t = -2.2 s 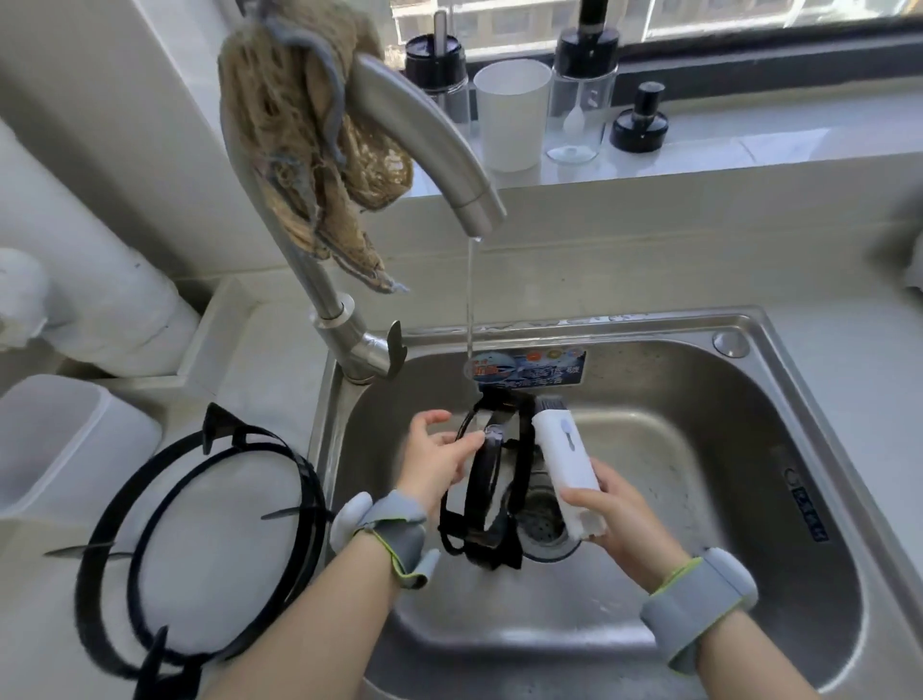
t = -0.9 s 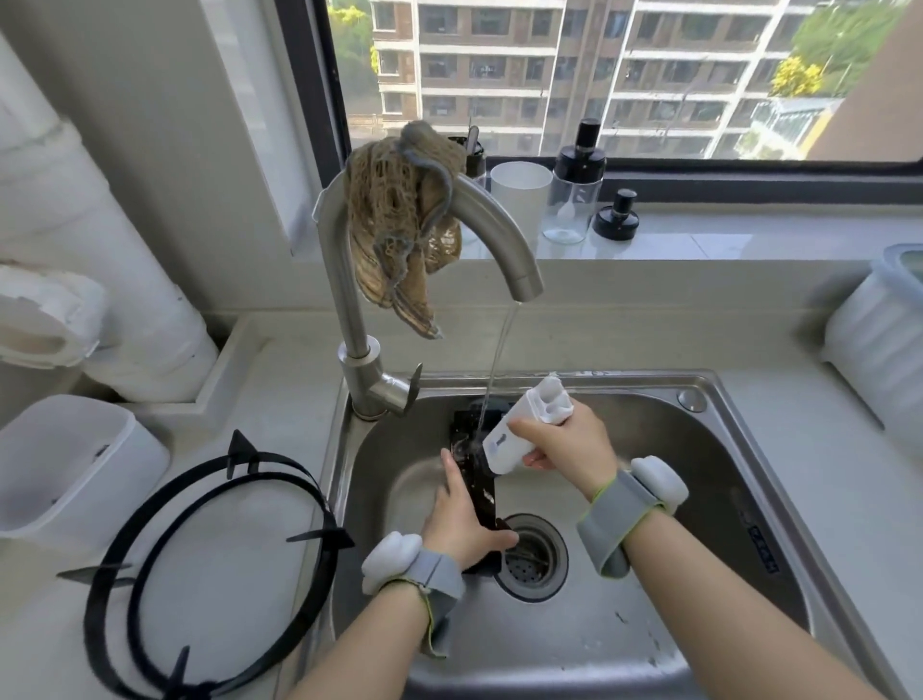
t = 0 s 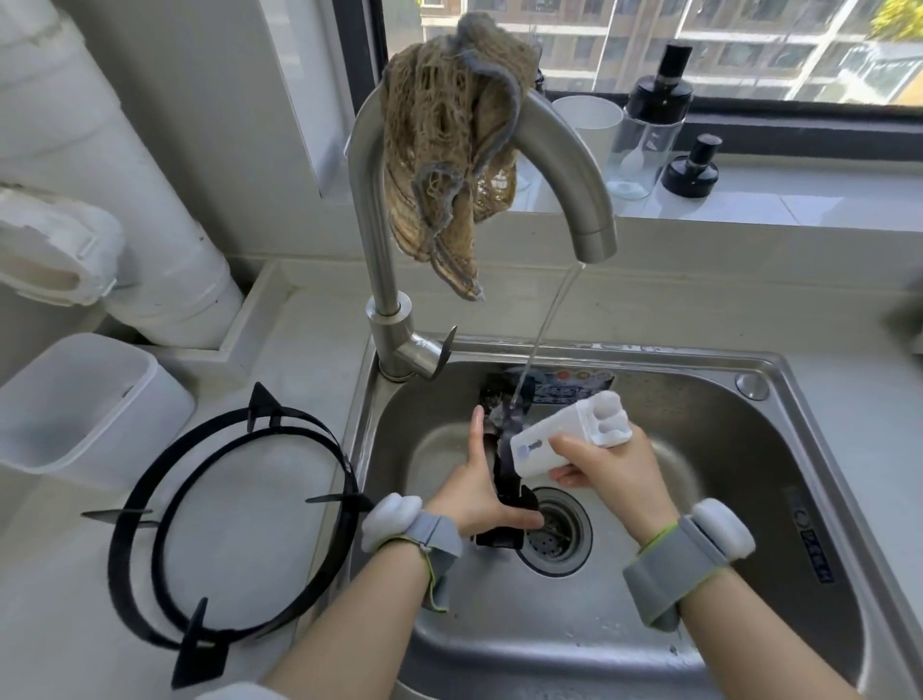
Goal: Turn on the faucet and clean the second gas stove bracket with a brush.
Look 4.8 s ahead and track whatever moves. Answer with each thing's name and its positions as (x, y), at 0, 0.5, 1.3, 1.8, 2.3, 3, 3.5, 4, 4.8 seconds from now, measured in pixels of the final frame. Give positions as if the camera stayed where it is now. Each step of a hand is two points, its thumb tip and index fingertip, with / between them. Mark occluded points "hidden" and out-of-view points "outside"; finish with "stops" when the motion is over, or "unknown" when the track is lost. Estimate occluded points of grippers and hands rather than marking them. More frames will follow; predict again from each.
white cleaning brush: (567, 434) (573, 446) (552, 403) (570, 411) (570, 408) (514, 391) (570, 405) (573, 412) (520, 382)
left hand: (542, 515)/(473, 400) (553, 512)/(481, 402) (557, 521)/(474, 408) (552, 533)/(480, 420) (557, 537)/(481, 423) (561, 538)/(493, 422) (556, 541)/(484, 424) (556, 540)/(482, 426) (557, 544)/(492, 424)
right hand: (554, 440)/(554, 438) (557, 466)/(558, 435) (542, 419)/(535, 391) (550, 420)/(562, 400) (551, 421)/(559, 394) (510, 416)/(491, 391) (556, 417)/(565, 409) (563, 420)/(571, 422) (522, 405)/(519, 397)

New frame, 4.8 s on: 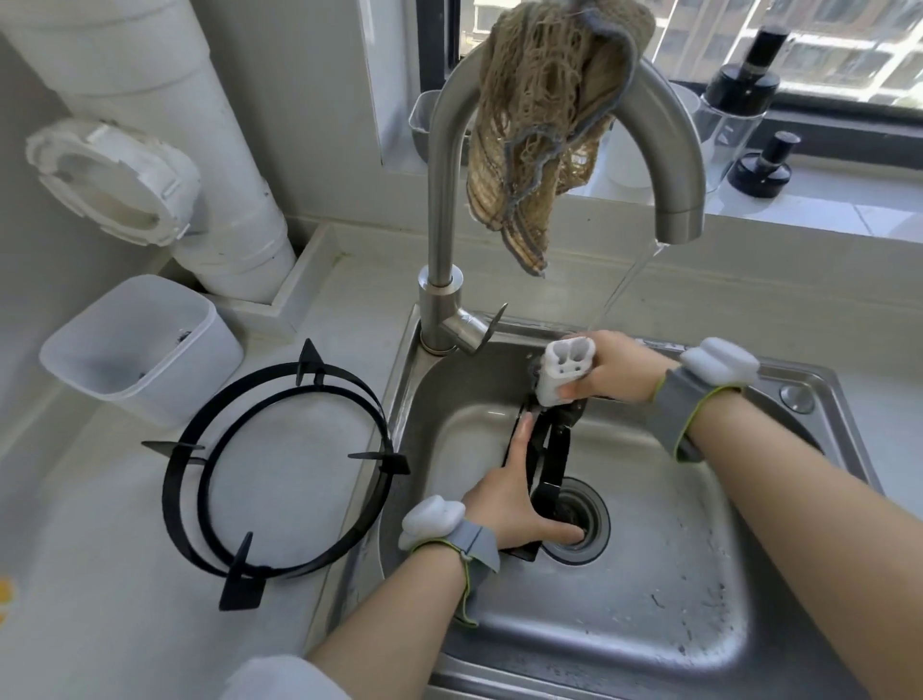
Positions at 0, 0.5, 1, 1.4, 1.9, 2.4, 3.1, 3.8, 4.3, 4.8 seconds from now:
black gas stove bracket: (547, 462) (545, 468) (541, 471) (541, 470) (541, 471) (536, 470) (532, 474) (523, 473) (521, 469) (517, 469)
white cleaning brush: (562, 369) (604, 382) (610, 450) (609, 424) (523, 369) (624, 432) (640, 438) (639, 421) (597, 392) (595, 385)
left hand: (582, 532)/(528, 409) (584, 534)/(522, 410) (586, 534)/(515, 413) (587, 535)/(514, 413) (586, 539)/(517, 417) (586, 529)/(500, 424) (551, 370)/(539, 414) (535, 395)/(515, 446) (492, 399)/(511, 432) (488, 422)/(494, 441)
right hand: (562, 393)/(560, 384) (585, 396)/(592, 385) (595, 446)/(607, 448) (587, 430)/(599, 434) (515, 390)/(508, 366) (605, 443)/(617, 435) (634, 438)/(637, 436) (633, 429)/(631, 407) (574, 411)/(577, 378) (574, 399)/(581, 394)

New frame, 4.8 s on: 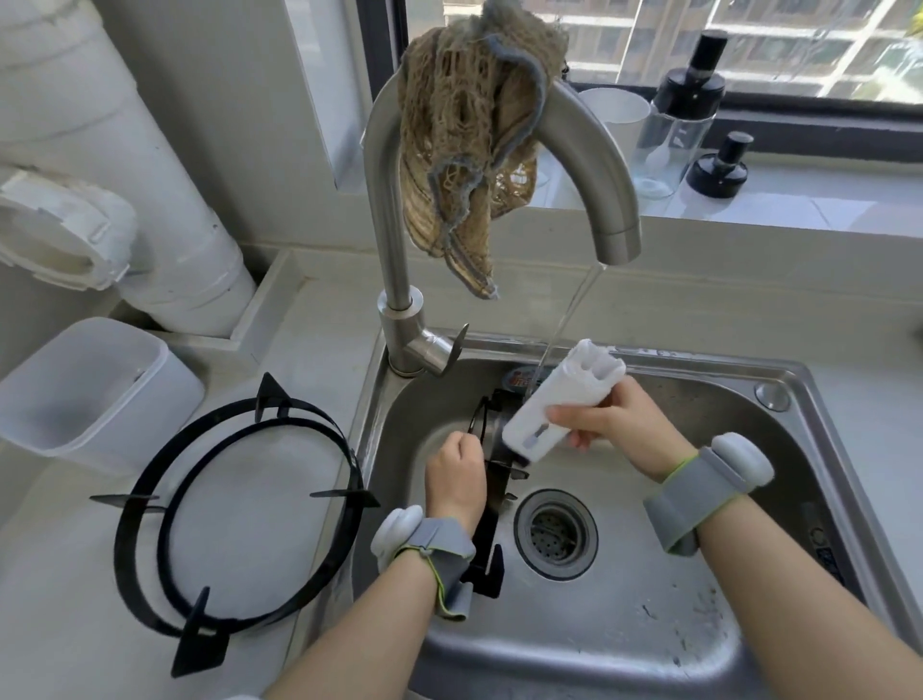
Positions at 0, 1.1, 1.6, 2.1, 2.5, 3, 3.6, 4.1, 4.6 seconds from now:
black gas stove bracket: (492, 491) (504, 481) (519, 479) stops
white cleaning brush: (562, 401) (571, 434) (514, 398) (485, 396) (574, 433) (541, 387) (568, 439) (577, 409) (575, 418)
left hand: (461, 443)/(466, 464) (518, 491)/(485, 519) (548, 492)/(479, 411) (536, 485)/(476, 407) stops
right hand: (542, 416)/(549, 411) (545, 433)/(554, 441) (504, 409)/(496, 385) (478, 413)/(471, 382) (540, 441)/(555, 449) (526, 405)/(530, 390) (535, 450)/(550, 454) (554, 418)/(560, 407) (556, 424)/(559, 423)

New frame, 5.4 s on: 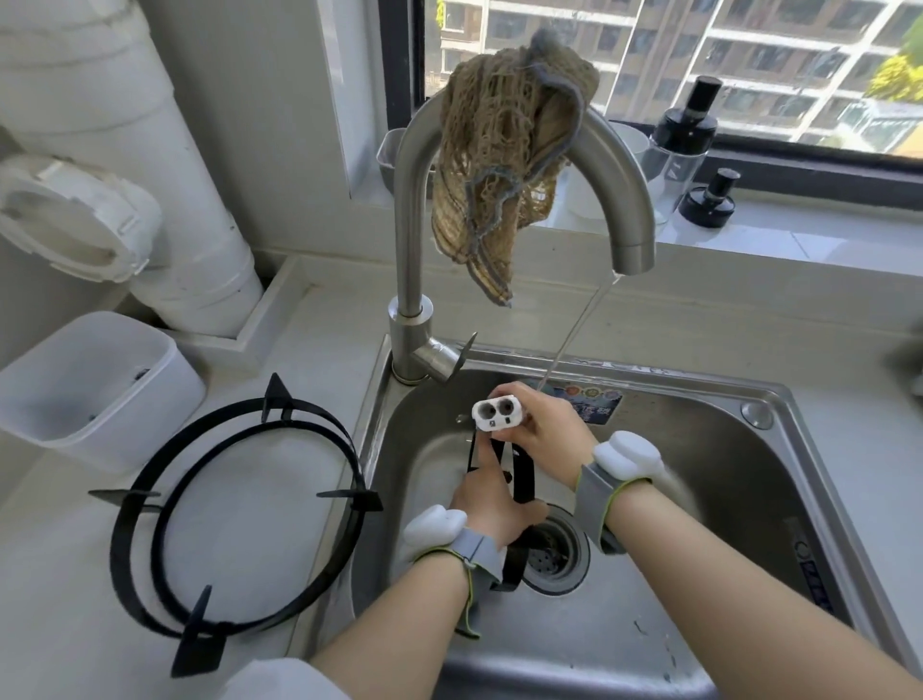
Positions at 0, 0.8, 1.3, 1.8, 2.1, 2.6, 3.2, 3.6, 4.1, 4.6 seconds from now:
black gas stove bracket: (515, 494) (509, 501) (505, 510) (496, 482) (491, 479) (495, 474) (504, 503) stops
white cleaning brush: (498, 414) (622, 467) (646, 468) (598, 468) (560, 470) (552, 458) (570, 461) (564, 418) (517, 383) (509, 384)
left hand: (533, 500)/(479, 423) (504, 377)/(510, 415) (512, 429)/(512, 440) (521, 503)/(486, 483) (536, 517)/(479, 445) (522, 514)/(485, 460) (540, 551)/(497, 492) stops
right hand: (491, 434)/(488, 404) (607, 473)/(611, 467) (639, 465)/(640, 457) (580, 471)/(588, 442) (535, 485)/(541, 452) (533, 478)/(528, 442) (547, 460)/(555, 452) (542, 430)/(556, 425) (500, 394)/(519, 392) (492, 399)/(507, 394)

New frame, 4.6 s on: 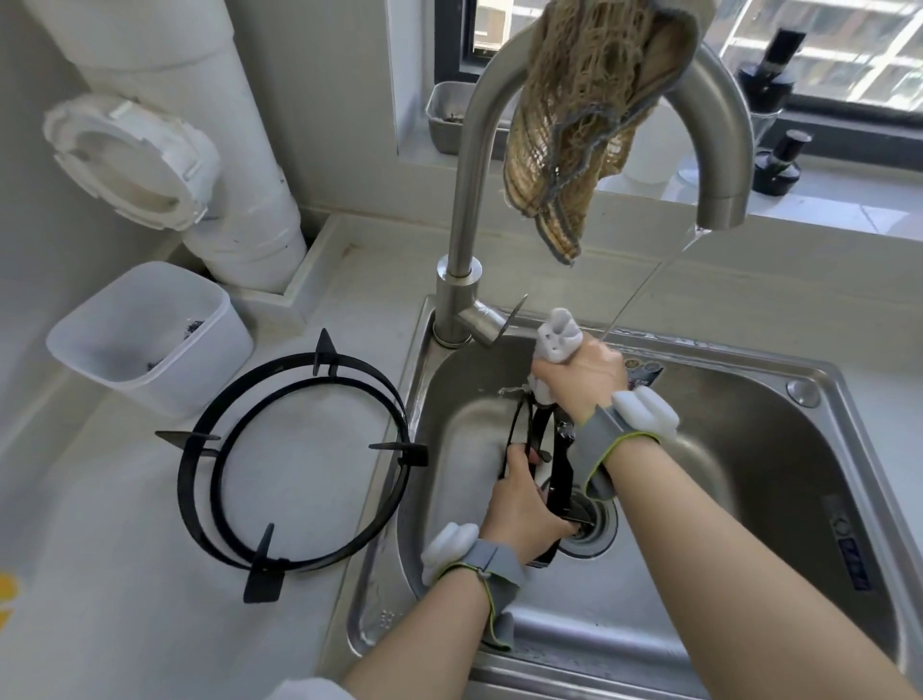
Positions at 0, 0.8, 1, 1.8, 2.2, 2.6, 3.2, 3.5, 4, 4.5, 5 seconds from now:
white cleaning brush: (554, 349) (611, 417) (629, 422) (702, 428) (667, 418) (601, 434) (612, 389) (610, 414) (604, 406) (545, 357) (538, 337)
left hand: (578, 514)/(540, 457) (579, 511)/(541, 455) (592, 519)/(531, 439) (566, 372)/(564, 392) (524, 399)/(533, 446) (516, 413)/(544, 447) (495, 427)/(523, 468) (573, 460)/(511, 420) (565, 470)/(516, 421) (566, 465)/(518, 417) (548, 470)/(515, 422)
right hand: (536, 363)/(551, 359) (585, 424)/(595, 437) (607, 422)/(610, 425) (691, 421)/(702, 416) (648, 417)/(653, 407) (582, 453)/(584, 434) (589, 395)/(597, 397) (585, 412)/(596, 419) (579, 410)/(594, 384) (540, 378)/(543, 372) (529, 355)/(543, 352)

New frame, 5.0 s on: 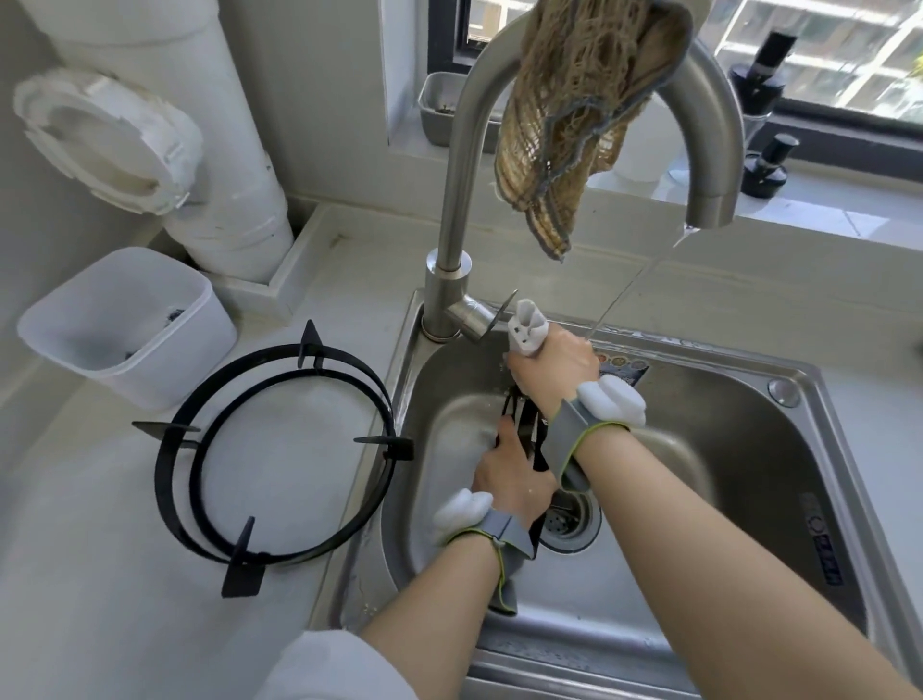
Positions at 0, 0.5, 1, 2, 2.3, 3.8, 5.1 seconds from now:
black gas stove bracket: (532, 455) (535, 451) (530, 466) (531, 449) (533, 451) (528, 479) (526, 468)
white cleaning brush: (526, 332) (595, 373) (641, 424) (602, 382) (594, 386) (604, 413) (589, 422)
left hand: (534, 465)/(502, 417) (555, 463)/(507, 419) (560, 438)/(505, 428) (520, 373)/(542, 396) (515, 381)/(537, 400) (534, 399)/(531, 448) (557, 483)/(520, 452)
right hand: (518, 351)/(531, 348) (573, 373)/(585, 384) (620, 423)/(626, 423) (579, 385)/(582, 400) (573, 393)/(583, 404) (585, 423)/(585, 417) (573, 431)/(578, 427)

